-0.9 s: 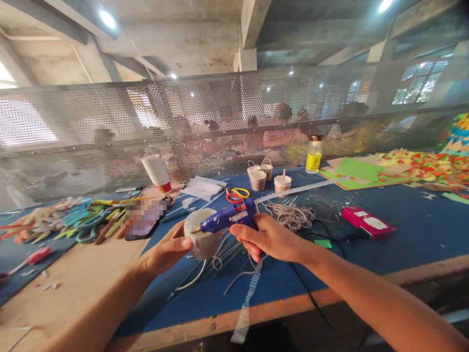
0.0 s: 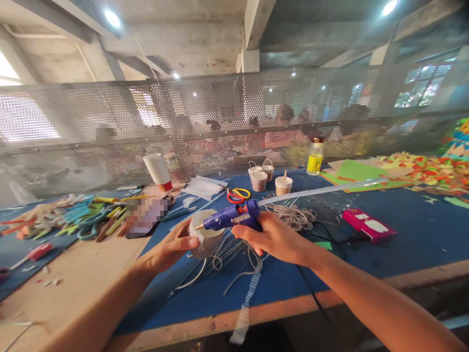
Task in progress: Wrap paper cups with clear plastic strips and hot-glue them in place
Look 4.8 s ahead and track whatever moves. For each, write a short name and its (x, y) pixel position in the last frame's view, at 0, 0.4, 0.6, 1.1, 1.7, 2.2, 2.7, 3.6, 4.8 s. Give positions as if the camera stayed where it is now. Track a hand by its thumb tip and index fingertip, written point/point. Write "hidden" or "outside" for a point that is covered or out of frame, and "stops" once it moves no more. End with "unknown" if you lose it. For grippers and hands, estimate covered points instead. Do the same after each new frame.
white wrapped paper cup: (206, 236) (204, 236) (204, 237) (204, 237) (210, 234) (218, 237) (219, 236) (215, 233) (204, 225)
blue hot glue gun: (236, 215) (234, 220) (235, 222) (240, 221) (240, 203) (236, 208) (236, 206) (246, 198) (241, 211)
left hand: (196, 242)/(215, 218) (195, 244)/(215, 221) (194, 244)/(214, 221) (191, 245)/(212, 222) (201, 237)/(219, 224) (223, 241)/(226, 222) (227, 257)/(225, 223) (220, 233)/(221, 221) (217, 229)/(210, 213)
right hand: (235, 235)/(239, 241) (234, 240)/(242, 245) (235, 242)/(244, 249) (238, 238)/(247, 244) (233, 227)/(241, 233) (224, 236)/(230, 235) (228, 230)/(232, 232) (235, 219)/(236, 219) (238, 227)/(238, 230)

